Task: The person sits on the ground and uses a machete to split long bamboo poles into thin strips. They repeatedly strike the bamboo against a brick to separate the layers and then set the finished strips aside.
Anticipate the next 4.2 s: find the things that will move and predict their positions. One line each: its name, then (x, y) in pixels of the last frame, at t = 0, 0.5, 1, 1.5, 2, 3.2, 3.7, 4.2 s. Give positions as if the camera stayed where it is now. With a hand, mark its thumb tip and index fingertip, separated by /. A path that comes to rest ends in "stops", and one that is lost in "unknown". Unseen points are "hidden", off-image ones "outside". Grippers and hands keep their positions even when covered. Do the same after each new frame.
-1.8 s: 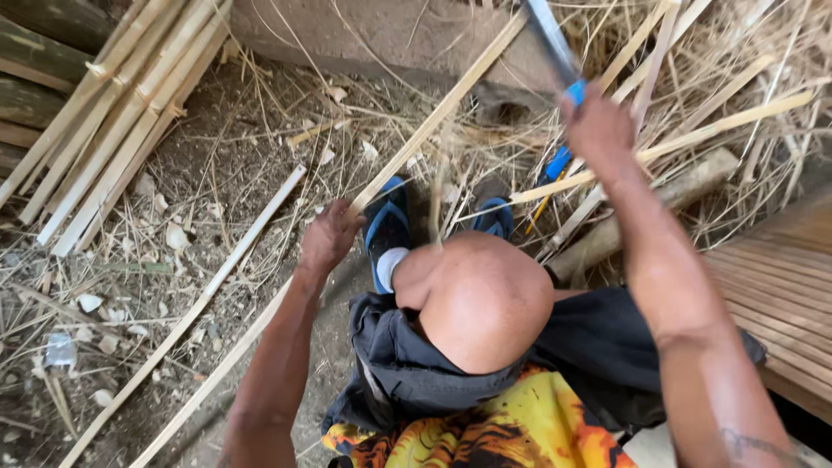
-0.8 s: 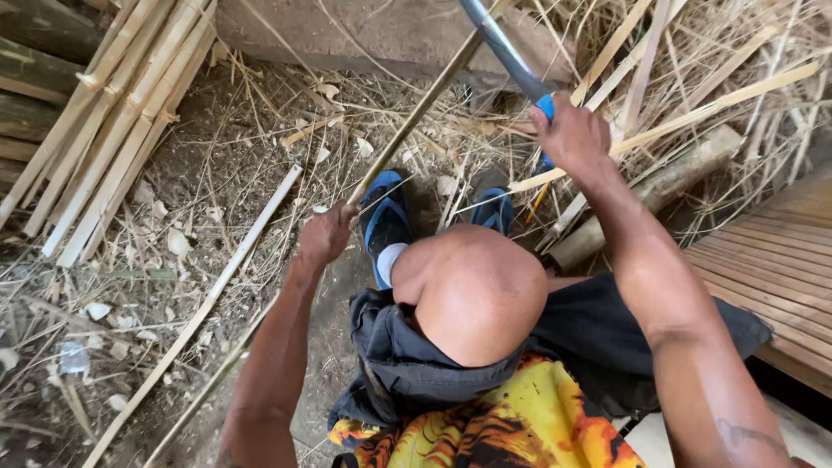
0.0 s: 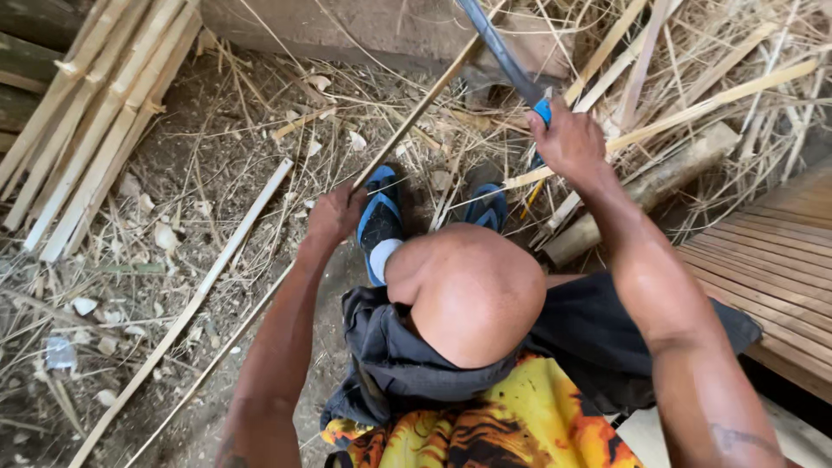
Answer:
machete with blue handle: (507, 61) (461, 80) (458, 111) (653, 39) (439, 109) (536, 72) (443, 120) (491, 80)
thin green-backed bamboo strip: (318, 234) (309, 229) (324, 234) (313, 237) (319, 237) (313, 246) (325, 241) (339, 230)
left hand: (365, 191)/(356, 190) (394, 147)/(394, 149) (376, 186)/(360, 186) (342, 218)/(327, 224) (370, 185)/(365, 198) (368, 196)/(364, 184) (357, 203)/(356, 185) (422, 147)/(418, 125)
right hand: (532, 122)/(552, 121) (492, 158)/(514, 152) (497, 167)/(525, 159) (617, 88)/(622, 96) (483, 167)/(503, 164) (543, 130)/(555, 133) (499, 175)/(519, 166) (522, 152)/(539, 154)

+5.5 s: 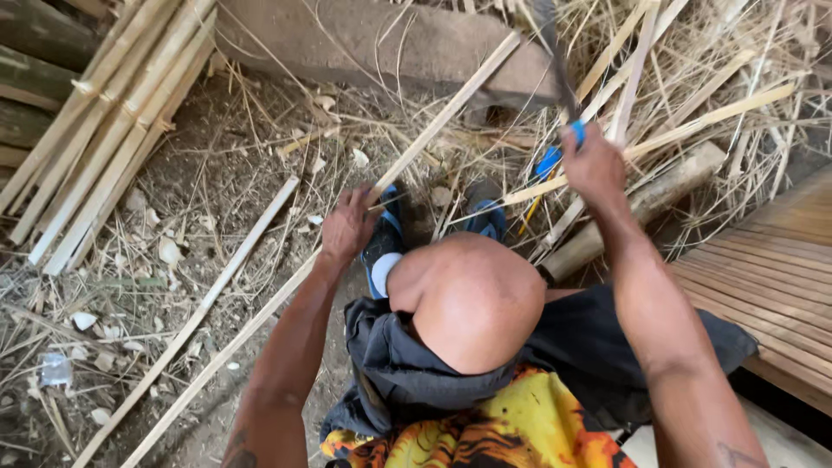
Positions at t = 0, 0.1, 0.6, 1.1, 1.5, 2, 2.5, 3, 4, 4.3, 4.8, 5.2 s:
machete with blue handle: (560, 75) (492, 88) (544, 74) (410, 169) (522, 59) (393, 169) (557, 59) (504, 55) (350, 160) (339, 161) (301, 76) outside
thin green-backed bamboo strip: (312, 263) (314, 260) (322, 250) (328, 242) (326, 240) (322, 239) (316, 237) (273, 282) (199, 352) (180, 364) (183, 342) (183, 342)
left hand: (380, 209)/(368, 186) (380, 200)/(368, 185) (385, 196)/(369, 183) (378, 198)/(364, 182) (362, 208)/(355, 204) (385, 176)/(378, 181) (350, 210)/(346, 208) (393, 155)/(386, 134) (306, 235)/(299, 228) (248, 260)/(233, 250) (244, 142)/(236, 134) (178, 35)/(148, 17)
right hand: (565, 130)/(574, 138) (519, 161)/(538, 162) (555, 130)/(567, 140) (461, 217)/(478, 205) (542, 116)/(565, 115) (465, 191)/(481, 185) (563, 114)/(570, 124) (521, 138)/(541, 127) (403, 200)/(413, 185) (403, 207)/(413, 189) (352, 142)/(370, 132) (294, 67)/(315, 72)

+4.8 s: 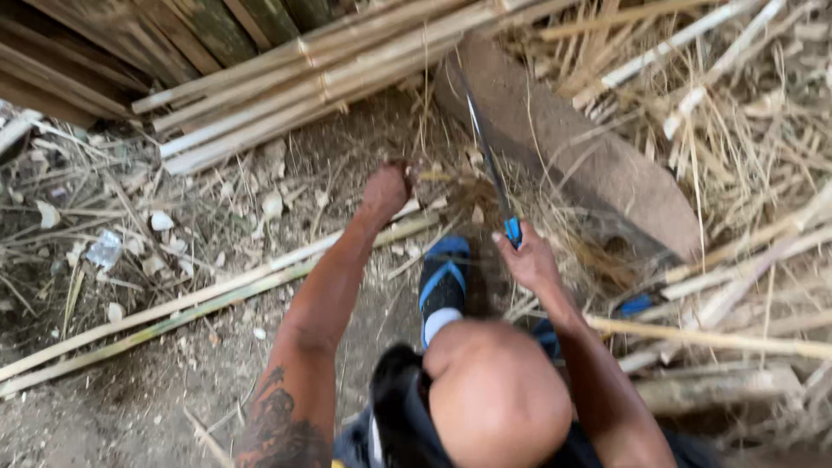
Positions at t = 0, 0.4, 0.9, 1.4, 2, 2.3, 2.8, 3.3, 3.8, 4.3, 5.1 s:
machete with blue handle: (491, 166) (487, 87) (492, 88) (534, 176) (664, 264) (649, 254) (685, 303) (692, 313) (526, 298) (646, 265) (537, 273)
pale bamboo slat with nodes: hidden (486, 5) (469, 11) (476, 39) (646, 271) (645, 258) (671, 256) (657, 267) (638, 267) stops
left hand: (408, 180)/(405, 170) (418, 83)/(407, 60) (402, 44)/(399, 13) (444, 57)/(433, 33) (486, 270)/(473, 257) (466, 290)/(451, 280) (492, 303)/(487, 310) (480, 314)/(469, 331) (501, 305)/(489, 320) (497, 317)/(485, 329) (499, 312)/(486, 320)
right hand: (496, 237)/(514, 238) (492, 158)/(501, 169) (492, 152)/(504, 164) (526, 227)/(536, 240) (629, 330)/(629, 339) (616, 320)/(617, 333) (625, 347)/(620, 359) (652, 379)/(668, 373) (564, 356)/(586, 356) (647, 335)/(655, 344) (597, 337)/(611, 336)

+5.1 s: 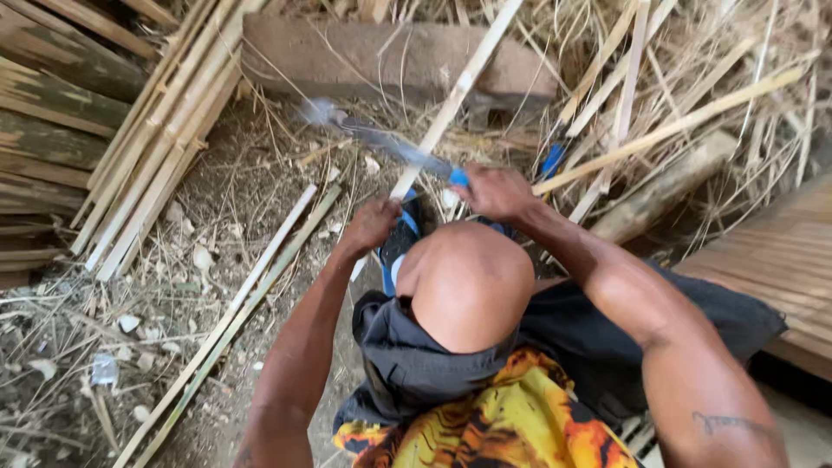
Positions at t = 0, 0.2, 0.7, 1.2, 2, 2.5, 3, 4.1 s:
machete with blue handle: (397, 148) (506, 61) (452, 82) (492, 60) (396, 172) (482, 74) (526, 58) (473, 74)
pale bamboo slat with nodes: (463, 86) (457, 99) (439, 106) (417, 127) (409, 153) (383, 170) (367, 196) (359, 201)
left hand: (394, 204)/(394, 219) (373, 229)/(372, 245) (392, 210)/(373, 206) (367, 231)/(355, 223) (369, 223)/(356, 216) (349, 242)/(335, 240) (351, 251)/(329, 245) (378, 206)/(357, 186)
right hand: (476, 164)/(491, 156) (534, 112)/(558, 109) (510, 110)/(533, 100) (517, 103)/(545, 96) (467, 171)/(488, 163) (510, 120)/(534, 111) (537, 93)/(562, 97) (499, 119)/(519, 127)

